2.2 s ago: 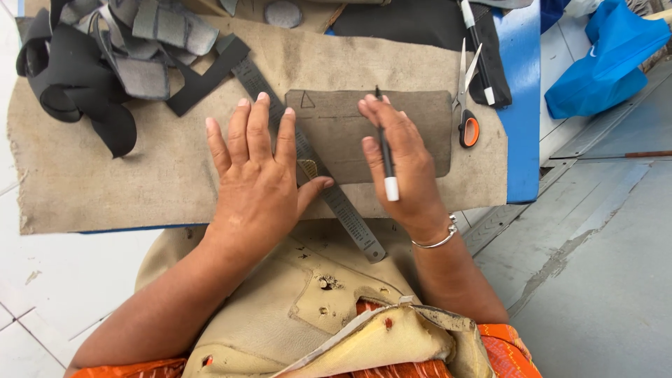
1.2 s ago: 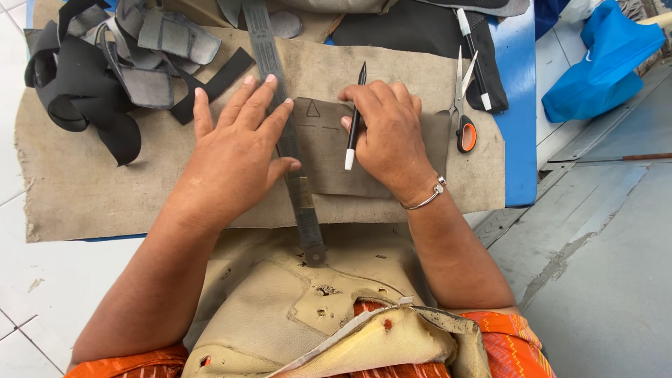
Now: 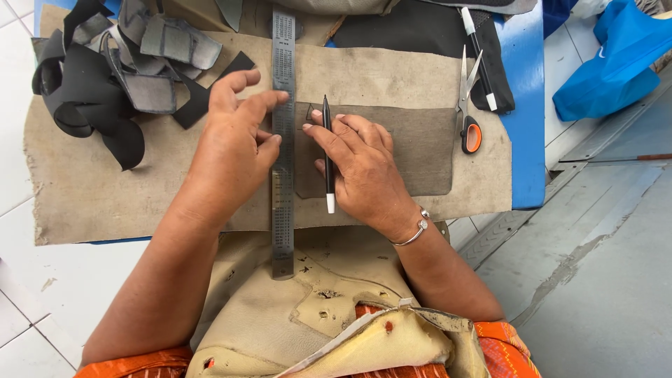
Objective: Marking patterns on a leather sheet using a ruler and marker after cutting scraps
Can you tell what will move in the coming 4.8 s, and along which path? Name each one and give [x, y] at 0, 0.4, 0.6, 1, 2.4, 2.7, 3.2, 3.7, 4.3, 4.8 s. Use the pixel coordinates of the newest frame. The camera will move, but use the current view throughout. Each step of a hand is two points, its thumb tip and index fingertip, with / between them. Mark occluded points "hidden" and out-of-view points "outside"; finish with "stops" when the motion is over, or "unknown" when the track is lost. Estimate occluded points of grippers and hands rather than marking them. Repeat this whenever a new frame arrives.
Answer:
black marker with white end: [328, 153] [331, 152] [355, 150] [351, 154] [356, 152] [352, 156] [344, 160] [341, 161] [338, 172] [359, 172]
left hand: [271, 139]/[284, 99] [287, 185]/[291, 131] [289, 189]/[288, 129] [296, 190]/[289, 128] [296, 178]/[292, 152] [293, 182]/[297, 139] [295, 186]/[292, 136] stops
right hand: [321, 160]/[309, 128] [319, 159]/[310, 123] [336, 143]/[328, 115] [329, 147]/[324, 135] [337, 145]/[328, 127] [336, 149]/[322, 135] [326, 154]/[324, 142] [325, 155]/[320, 143] [324, 162]/[320, 155] [339, 162]/[336, 153]

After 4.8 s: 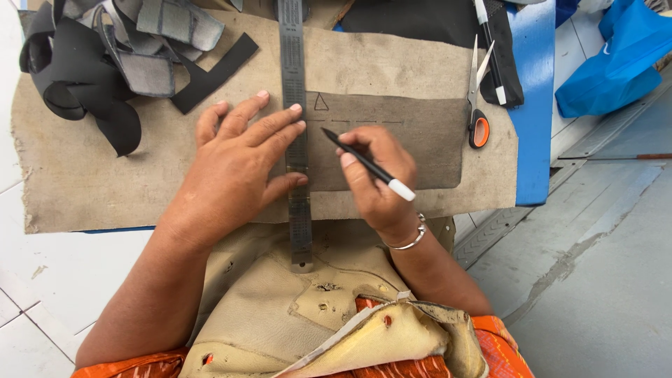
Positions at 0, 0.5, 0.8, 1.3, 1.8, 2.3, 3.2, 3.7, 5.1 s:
steel ruler: [295, 133] [313, 134] [314, 135] [314, 135] [321, 134] [322, 135] [322, 136] [338, 135] [339, 135]
black marker with white end: [368, 164] [370, 155] [367, 155] [368, 167] [382, 156] [375, 156] [384, 165] [397, 153] [411, 156]
left hand: [299, 179]/[300, 124] [318, 180]/[317, 129] [319, 182]/[318, 128] [318, 180]/[317, 129] [326, 184]/[326, 130] [325, 184]/[324, 131] [325, 183]/[324, 131] [342, 180]/[342, 128] [343, 181]/[343, 129]
right hand: [346, 153]/[344, 143] [353, 146]/[350, 135] [350, 146]/[349, 134] [350, 158]/[346, 147] [364, 148]/[361, 136] [359, 147]/[356, 135] [365, 155]/[361, 147] [379, 143]/[376, 134] [393, 147]/[391, 137]

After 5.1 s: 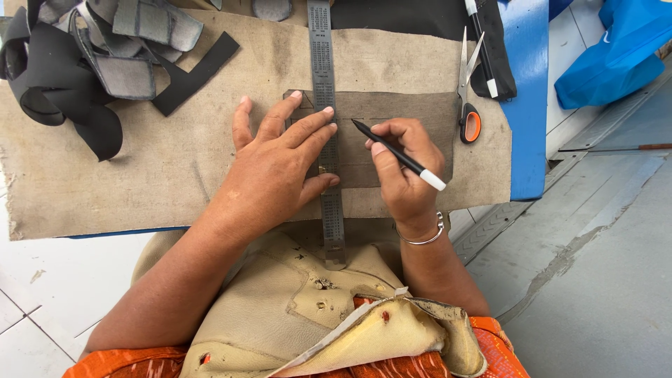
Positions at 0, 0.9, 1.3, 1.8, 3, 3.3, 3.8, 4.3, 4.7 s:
steel ruler: [327, 133] [333, 139] [332, 139] [333, 139] [354, 138] [354, 137] [355, 139] [360, 138] [362, 138]
black marker with white end: [398, 153] [391, 150] [389, 151] [389, 158] [409, 149] [409, 150] [415, 158] [421, 150] [417, 150]
left hand: [332, 180]/[330, 127] [338, 186]/[338, 133] [338, 186]/[337, 132] [338, 186]/[337, 135] [359, 183]/[357, 131] [361, 183]/[360, 131] [361, 185]/[359, 132] [363, 183]/[366, 133] [366, 183]/[367, 132]
right hand: [379, 144]/[377, 134] [373, 141]/[371, 131] [370, 142]/[368, 132] [371, 147]/[367, 140] [394, 140]/[389, 131] [393, 139]/[389, 130] [395, 150]/[390, 142] [403, 140]/[399, 132] [400, 139]/[396, 131]

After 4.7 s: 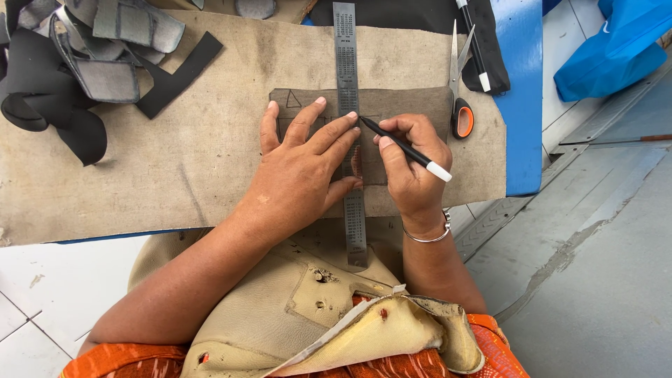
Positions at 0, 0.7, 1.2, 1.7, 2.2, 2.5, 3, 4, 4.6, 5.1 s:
steel ruler: [351, 136] [351, 137] [370, 137] [370, 136] [370, 136] [344, 140] [278, 134] [255, 136] [274, 158] [276, 153]
black marker with white end: [405, 148] [430, 153] [428, 147] [422, 149] [430, 156] [427, 148] [387, 159] [356, 180] [377, 151] [395, 146]
left hand: [356, 183]/[355, 131] [357, 182]/[356, 132] [372, 181]/[374, 132] [373, 180]/[375, 132] [374, 181]/[375, 131] [355, 189]/[350, 133] [293, 181]/[278, 125] [286, 167]/[250, 133] [336, 228]/[320, 165] [336, 224]/[321, 159]
right hand: [387, 137]/[384, 128] [411, 142]/[406, 132] [410, 138]/[406, 129] [406, 137]/[402, 129] [410, 148]/[406, 139] [411, 137]/[408, 125] [367, 146]/[362, 135] [359, 196]/[337, 164] [385, 157]/[357, 134] [376, 141]/[376, 104]

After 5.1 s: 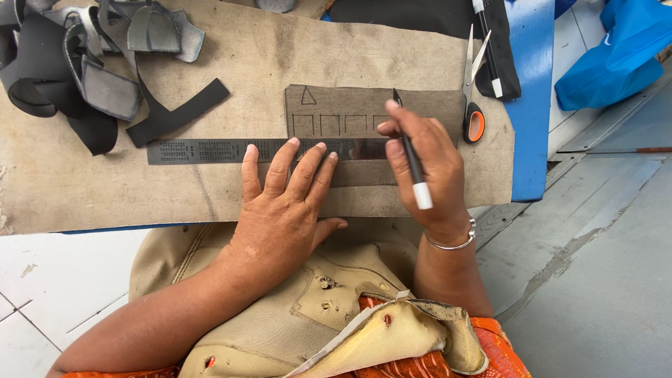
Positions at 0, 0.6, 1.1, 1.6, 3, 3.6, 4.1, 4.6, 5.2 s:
black marker with white end: [410, 149] [389, 133] [378, 133] [386, 139] [349, 143] [365, 144] [368, 143] [371, 142] [411, 143]
right hand: [390, 143]/[392, 107] [354, 134]/[347, 129] [345, 134]/[340, 131] [352, 135]/[349, 133] [321, 142]/[313, 136] [337, 141]/[330, 137] [340, 140]/[332, 137] [341, 140]/[333, 136] [384, 138]/[376, 133]

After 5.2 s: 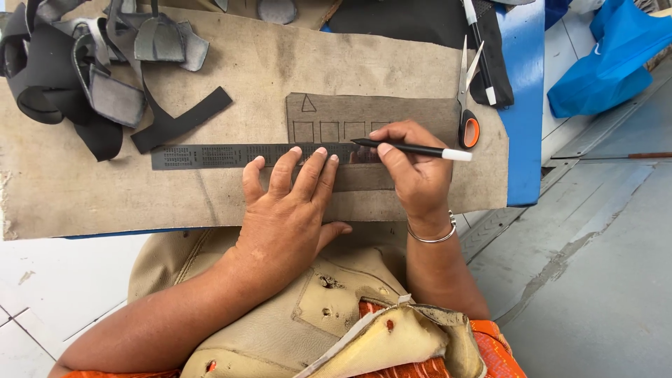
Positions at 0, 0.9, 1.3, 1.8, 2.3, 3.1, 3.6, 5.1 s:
steel ruler: [290, 155] [289, 151] [289, 151] [289, 151] [288, 152] [288, 152] [288, 152] [317, 153]
black marker with white end: [411, 148] [426, 140] [405, 145] [413, 145] [425, 144] [433, 142] [446, 144] [356, 154]
left hand: [346, 231]/[332, 161] [350, 231]/[333, 157] [358, 233]/[331, 156] [357, 233]/[333, 155] [356, 232]/[333, 156] [356, 232]/[332, 155] [355, 231]/[332, 156] [327, 203]/[304, 145]
right hand: [384, 143]/[376, 138] [396, 137]/[389, 130] [378, 141]/[371, 135] [385, 140]/[379, 136] [397, 139]/[390, 134] [405, 138]/[399, 134] [420, 138]/[411, 133] [340, 151]/[335, 136]

